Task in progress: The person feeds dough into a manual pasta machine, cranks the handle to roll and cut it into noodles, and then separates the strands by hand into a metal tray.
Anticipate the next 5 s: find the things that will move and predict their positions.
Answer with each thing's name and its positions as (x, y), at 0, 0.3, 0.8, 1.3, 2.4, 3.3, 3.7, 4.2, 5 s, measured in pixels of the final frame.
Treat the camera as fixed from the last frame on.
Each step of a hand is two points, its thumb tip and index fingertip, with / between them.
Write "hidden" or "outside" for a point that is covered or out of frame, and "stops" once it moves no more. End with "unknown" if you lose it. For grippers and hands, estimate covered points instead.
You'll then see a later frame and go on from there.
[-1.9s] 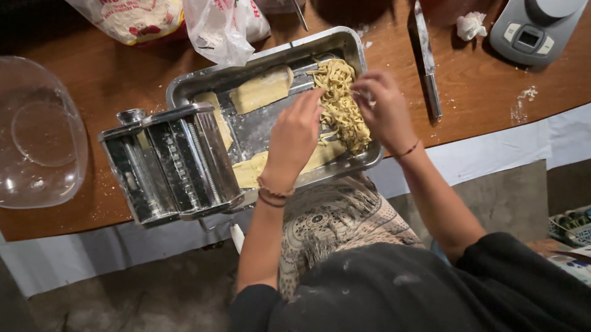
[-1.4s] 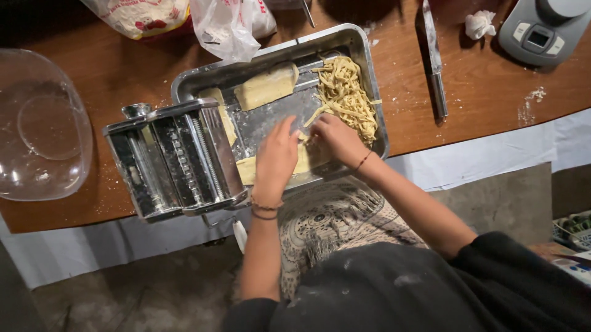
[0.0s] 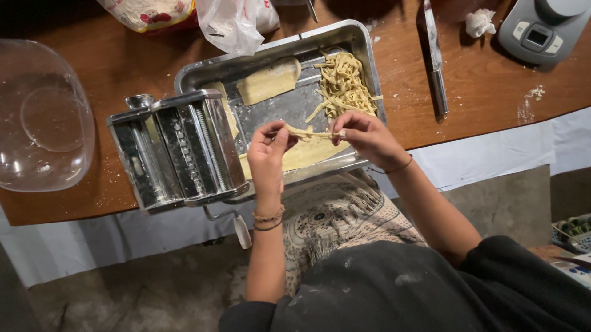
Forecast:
small clump of cut noodle strands: (307, 133) (303, 132) (300, 136) (308, 140) (222, 155) (296, 149) (300, 143) (295, 141) (305, 146)
left hand: (283, 130)/(281, 122) (269, 131)/(266, 124) (294, 137)/(290, 127) (299, 138)/(296, 129) (197, 157)/(196, 146) (284, 142)/(279, 129) (288, 136)/(283, 125) (282, 146)/(280, 137) (294, 143)/(306, 139)
right hand: (338, 134)/(334, 128) (346, 134)/(342, 130) (324, 143)/(315, 134) (316, 136)/(315, 130) (459, 69)/(461, 67) (330, 118)/(324, 112) (349, 110)/(339, 99) (324, 135)/(316, 124) (304, 145)/(304, 140)

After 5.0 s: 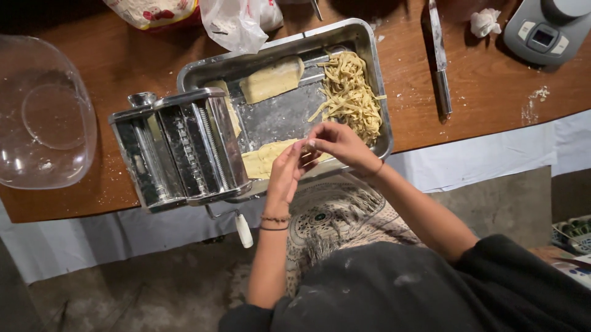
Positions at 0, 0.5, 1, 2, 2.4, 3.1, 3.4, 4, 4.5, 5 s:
small clump of cut noodle strands: (308, 147) (313, 147) (300, 150) (312, 152) (315, 160) (306, 150) (312, 151) (316, 155) (319, 155) (330, 155)
left hand: (297, 143)/(308, 139) (312, 148)/(308, 139) (289, 145)/(293, 141) (303, 148)/(304, 142) (300, 144)/(295, 135) (303, 149)/(303, 143) (309, 151)/(311, 151) (321, 163)/(317, 151) (323, 164)/(321, 153) (332, 170)/(327, 160)
right hand: (307, 145)/(307, 141) (317, 152)/(317, 145) (324, 163)/(322, 158) (313, 164)/(312, 156) (318, 168)/(314, 161) (321, 158)/(317, 143) (318, 157)/(313, 149) (322, 154)/(319, 150) (323, 154)/(323, 157) (331, 138)/(330, 135)

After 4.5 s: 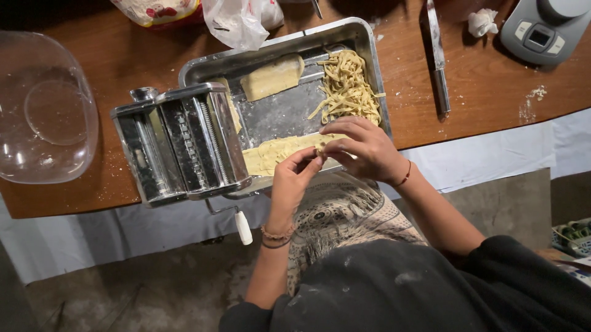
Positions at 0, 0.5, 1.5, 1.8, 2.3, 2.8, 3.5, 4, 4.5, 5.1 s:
small clump of cut noodle strands: (319, 149) (330, 150) (327, 151) (325, 150) (321, 144) (286, 128) hidden hidden hidden hidden
short stuck-together noodle pieces: hidden (279, 158) (279, 158) (279, 158) hidden hidden hidden hidden (283, 153) (296, 142)
left hand: (323, 158)/(322, 148) (331, 165)/(327, 155) (326, 162)/(321, 150) (323, 157)/(320, 146) (316, 153)/(314, 147) (293, 140)/(284, 129) (271, 143)/(273, 118) (265, 157)/(269, 145) (270, 157)/(269, 151) (290, 142)/(300, 139)
right hand: (323, 148)/(323, 150) (331, 133)/(330, 130) (331, 136)/(329, 136) (331, 142)/(328, 154) (331, 140)/(330, 138) (359, 106)/(357, 97) (343, 117)/(336, 108) (287, 163)/(280, 154) (286, 159)/(286, 153) (295, 145)/(295, 135)

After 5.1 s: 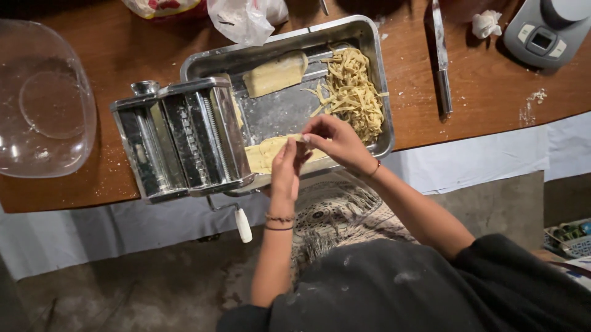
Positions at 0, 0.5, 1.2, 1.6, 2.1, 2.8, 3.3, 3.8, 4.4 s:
short stuck-together noodle pieces: (299, 139) (307, 135) (322, 120) (366, 102) (355, 89) (352, 99) (350, 105) (362, 105) hidden
left hand: (292, 139)/(303, 137) (308, 140)/(304, 134) (273, 140)/(278, 136) (265, 138)/(266, 134) (328, 103)/(322, 96) (349, 111)/(346, 107) (343, 117)/(342, 111) (296, 106)/(293, 101) (296, 105)/(297, 108)
right hand: (299, 142)/(299, 132) (312, 147)/(308, 136) (355, 116)/(350, 118) (373, 102)/(365, 104) (375, 93)/(359, 78) (359, 106)/(363, 81) (354, 115)/(357, 88) (363, 118)/(361, 94) (349, 92)/(356, 92)

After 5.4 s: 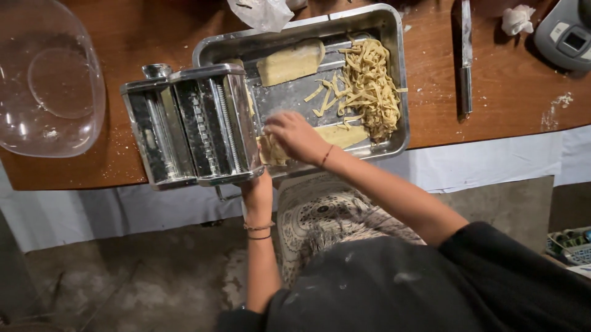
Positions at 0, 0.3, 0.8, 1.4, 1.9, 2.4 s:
left hand: (257, 166)/(257, 152) (263, 161)/(261, 151) (278, 155)/(272, 153) (274, 152)/(273, 147) stops
right hand: (272, 138)/(266, 134) (289, 92)/(283, 85) (298, 130)/(292, 128) (309, 132)/(304, 129) (305, 145)/(298, 141) (315, 167)/(312, 136)

